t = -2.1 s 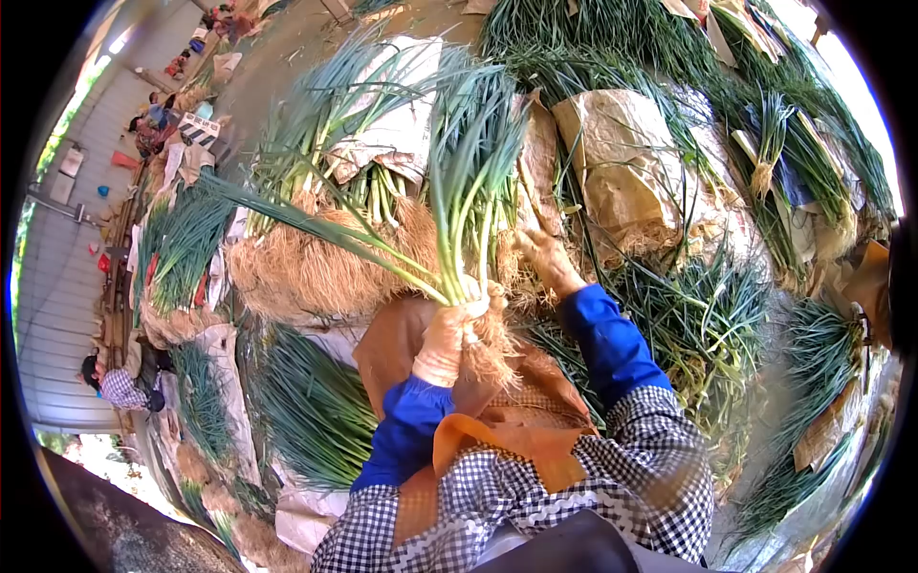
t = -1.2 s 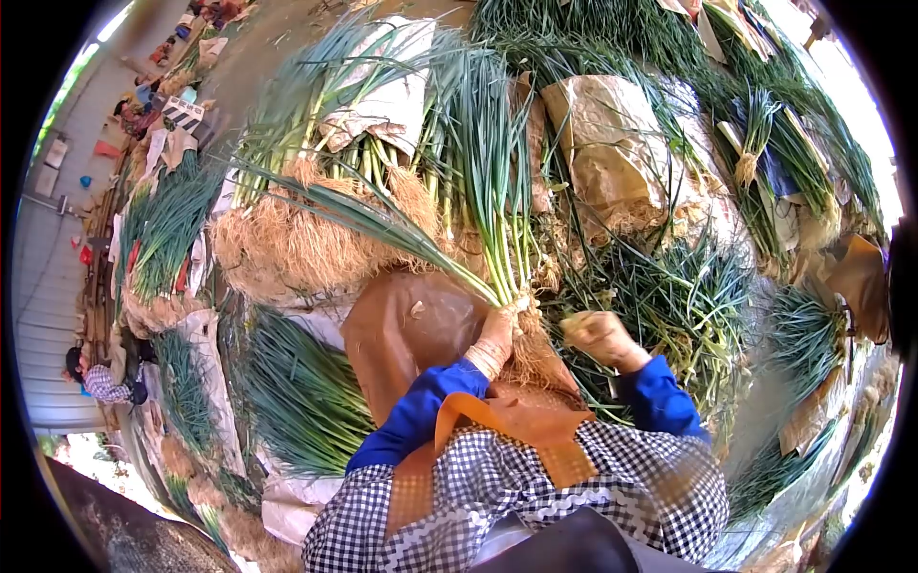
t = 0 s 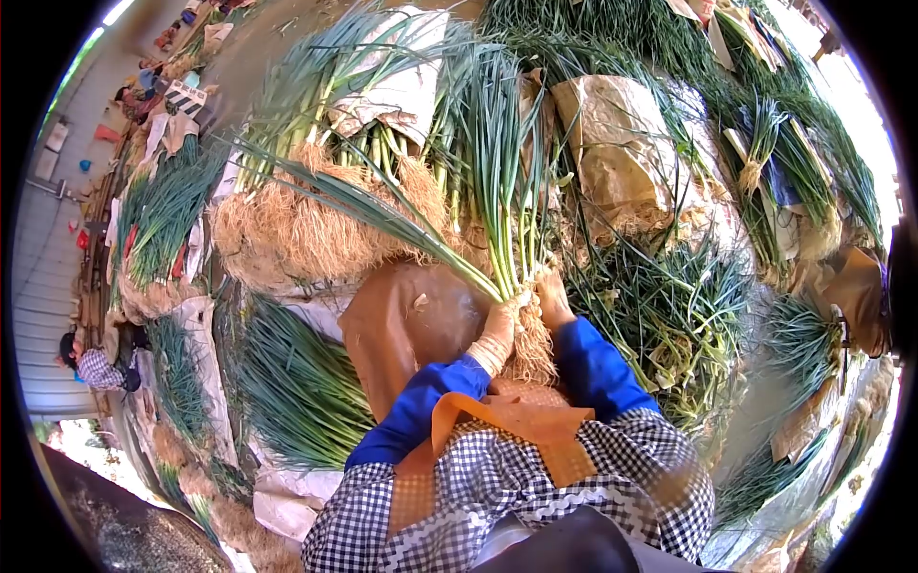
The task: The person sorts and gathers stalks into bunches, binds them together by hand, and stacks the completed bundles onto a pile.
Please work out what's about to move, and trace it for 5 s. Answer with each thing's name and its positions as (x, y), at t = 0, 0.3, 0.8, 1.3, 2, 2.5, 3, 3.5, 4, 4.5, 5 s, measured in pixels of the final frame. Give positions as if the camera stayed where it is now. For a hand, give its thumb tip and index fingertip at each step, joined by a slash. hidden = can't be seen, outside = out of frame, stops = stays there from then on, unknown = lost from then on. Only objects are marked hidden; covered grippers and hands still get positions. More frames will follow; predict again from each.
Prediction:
bunch of green onions: (502, 241) (508, 243) (506, 239) (503, 230) (403, 197) (442, 219) (518, 241) (517, 244) (518, 247) (514, 247) (525, 249)
small clump of green onions: hidden hidden hidden hidden (547, 202) (586, 207) hidden hidden hidden hidden hidden
left hand: (526, 294)/(530, 288) (529, 293)/(535, 288) (526, 300)/(534, 297) (531, 286)/(535, 269) (421, 259)/(427, 228) (465, 287)/(474, 264) (534, 309)/(539, 304) (527, 303)/(538, 303) (524, 309)/(538, 303) (534, 307)/(535, 304) (540, 306)/(540, 306)
right hand: (533, 270)/(535, 263) (569, 311)/(580, 308) (570, 273)/(564, 286) (570, 258)/(560, 258) (536, 216)/(534, 219) (602, 238)/(594, 233) (547, 276)/(549, 276) (551, 263)/(544, 255) (566, 252)/(552, 248) (541, 263)/(543, 271) (538, 276)/(538, 276)

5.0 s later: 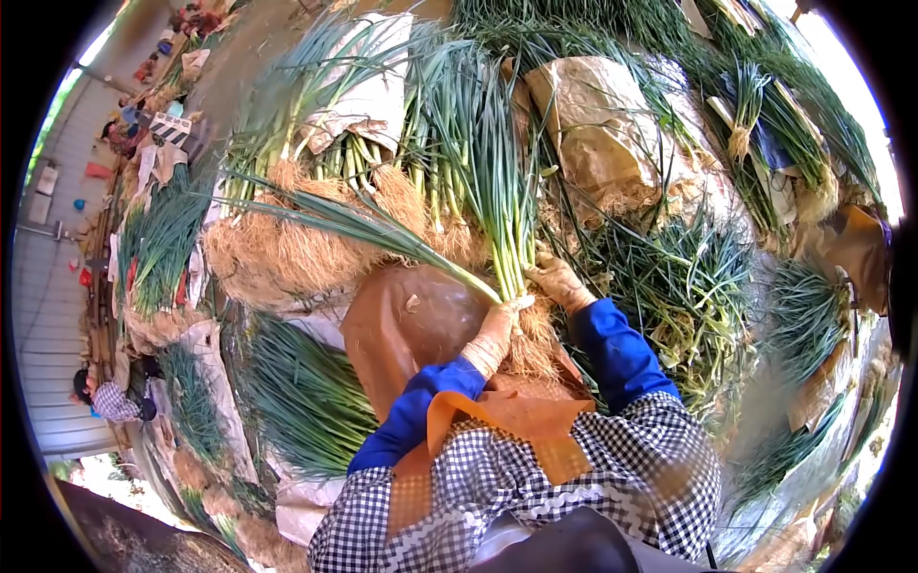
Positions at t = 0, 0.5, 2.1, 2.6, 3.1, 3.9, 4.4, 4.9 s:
bunch of green onions: (508, 241) (507, 243) (494, 249) (419, 210) (408, 216) (486, 234) (488, 234) (474, 234)
left hand: (529, 297)/(530, 297) (527, 297)/(531, 295) (509, 313)/(522, 295) (439, 275)/(445, 252) (433, 276)/(443, 260) (513, 293)/(518, 285) (504, 290)/(510, 279) (492, 290)/(497, 281)
right hand: (524, 266)/(524, 266) (539, 281)/(536, 281) (558, 251)/(548, 256) (514, 222)/(521, 222) (600, 357)/(605, 354) (517, 255)/(526, 263) (545, 245)/(549, 233) (553, 292)/(542, 301)

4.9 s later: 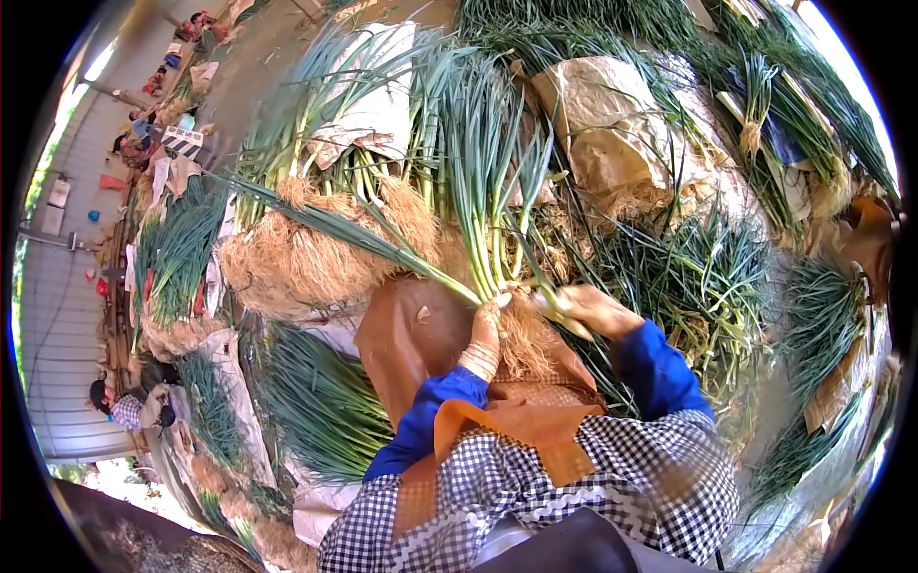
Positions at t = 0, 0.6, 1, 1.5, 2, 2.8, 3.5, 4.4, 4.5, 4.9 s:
bunch of green onions: (485, 244) (492, 230) (502, 241) (505, 246) (505, 248) (503, 249) (490, 249) (489, 261) (508, 260) (450, 292)
left hand: (504, 299)/(508, 290) (515, 304)/(520, 292) (526, 307)/(535, 299) (524, 301)/(529, 295) (525, 303)/(532, 296) (516, 298)/(528, 293) (495, 307)/(514, 297) (501, 324)/(511, 314) (512, 320)/(519, 313) (454, 313)/(473, 301)
right hand: (563, 302)/(552, 311) (509, 247)/(509, 249) (541, 244)/(536, 245) (555, 316)/(566, 317) (537, 238)/(536, 227) (544, 286)/(541, 277) (539, 304)/(550, 308) (526, 266)/(520, 275) (517, 277)/(515, 280) (513, 321)/(500, 312)

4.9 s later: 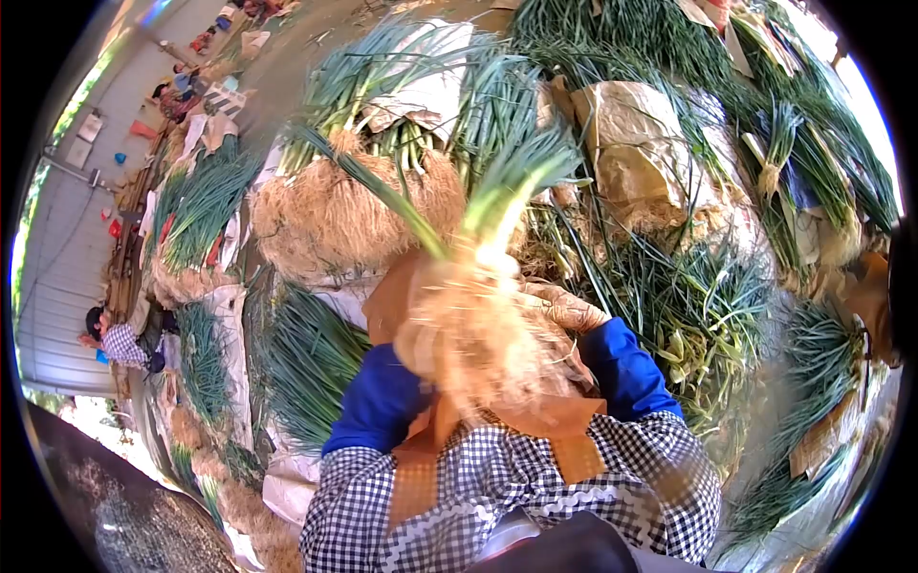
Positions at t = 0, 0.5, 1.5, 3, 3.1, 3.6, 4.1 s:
bunch of green onions: (485, 236) (114, 367) (344, 394) hidden hidden hidden hidden
large bundle of green onions: (333, 117) (333, 117) (333, 117) (363, 110) (376, 102) (515, 116) (540, 96)
left hand: (485, 254)/(503, 249) (176, 335)/(182, 309) (381, 420)/(377, 418) (368, 135)/(347, 117) (415, 126)/(389, 99) (593, 162)/(581, 134) (325, 183)/(314, 182)
right hand: (528, 295)/(517, 288) (509, 258)/(503, 264) (546, 267)/(546, 273) (387, 108)/(399, 94) (418, 110)/(413, 102) (595, 146)/(585, 146) (464, 151)/(474, 127)

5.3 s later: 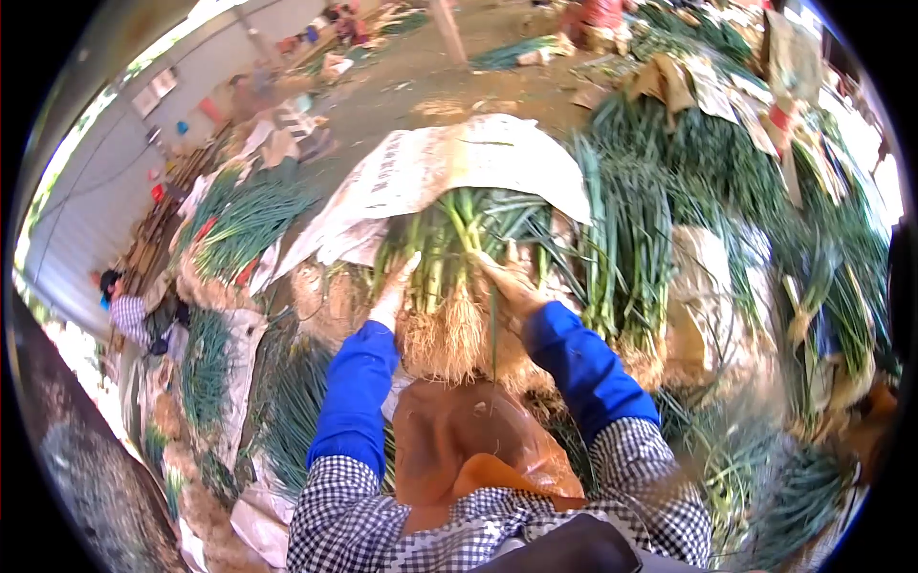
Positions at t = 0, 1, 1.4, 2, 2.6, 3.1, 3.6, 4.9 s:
large bundle of green onions: (452, 258) (663, 311) (660, 321) stops
small bunch of green onions: hidden hidden (679, 324) (639, 382) (633, 377) (629, 376) (611, 355) (589, 395)
left hand: (415, 257)/(411, 250) (628, 318)/(631, 305) (592, 394)/(604, 385) (612, 451)/(623, 439) (605, 429)/(607, 421) (601, 439)/(604, 430) (579, 399)/(598, 400) (601, 457)/(601, 450)
right hand: (476, 288)/(493, 252) (695, 353)/(700, 342) (677, 339)/(686, 340) (621, 417)/(618, 415) (671, 499)/(672, 506) (635, 363)/(631, 363) (699, 494)/(705, 492) (628, 403)/(624, 407)

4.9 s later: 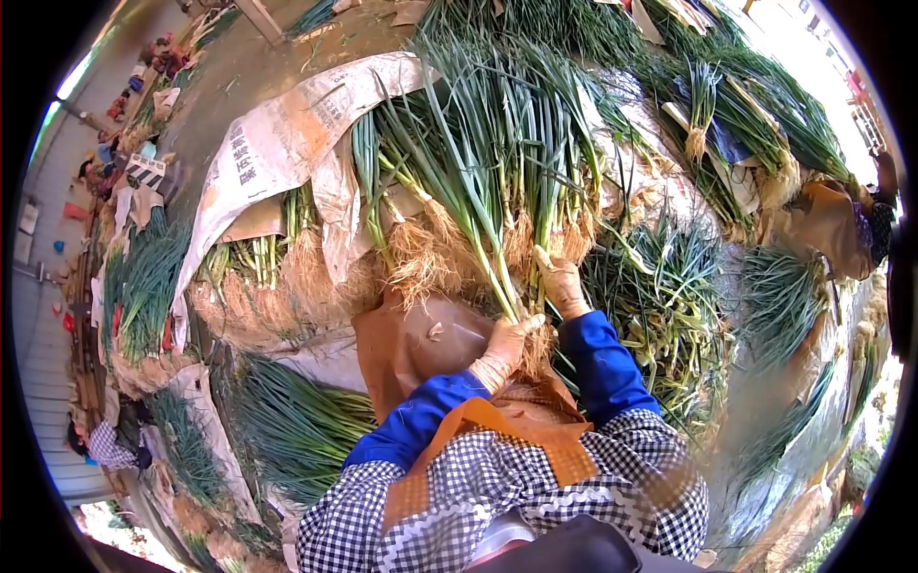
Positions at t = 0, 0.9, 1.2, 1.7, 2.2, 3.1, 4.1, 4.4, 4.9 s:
small bunch of green onions: (495, 265) (511, 277) (489, 258) (504, 274) (489, 255) (496, 264) (490, 249) (504, 254) (505, 259)
left hand: (538, 318)/(535, 312) (547, 337)/(544, 321) (517, 322)/(513, 307) (534, 336)/(535, 326) (498, 309)/(507, 303) (511, 318)/(521, 310) (499, 293)/(502, 288) (511, 317)/(512, 292) (509, 305)/(519, 308)
right hand: (536, 256)/(536, 263) (554, 323)/(555, 305) (626, 321)/(621, 338) (532, 253)/(527, 241) (630, 326)/(631, 339) (545, 324)/(542, 329) (573, 369)/(571, 365) (508, 297)/(506, 285) (582, 330)/(584, 335)

